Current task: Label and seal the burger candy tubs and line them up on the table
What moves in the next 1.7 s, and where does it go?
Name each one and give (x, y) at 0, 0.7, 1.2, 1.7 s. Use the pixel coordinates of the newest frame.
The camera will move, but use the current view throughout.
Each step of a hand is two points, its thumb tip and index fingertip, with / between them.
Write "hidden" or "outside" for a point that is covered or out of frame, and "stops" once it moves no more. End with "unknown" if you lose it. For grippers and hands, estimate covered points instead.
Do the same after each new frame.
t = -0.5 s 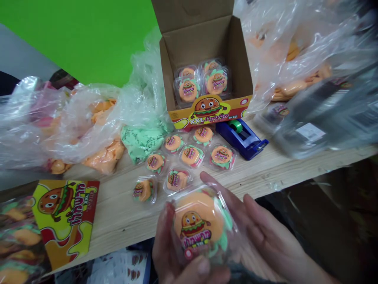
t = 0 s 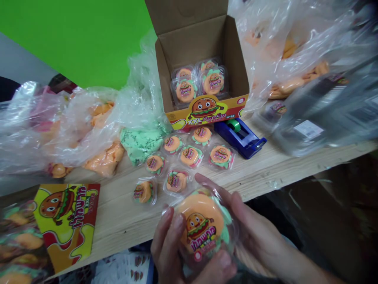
burger candy tub with hinged clear lid: hidden (184, 226) (187, 218) (193, 224)
right hand: (232, 189)/(200, 178) (217, 209)/(201, 177) (224, 190)/(204, 172) (221, 190)/(207, 169)

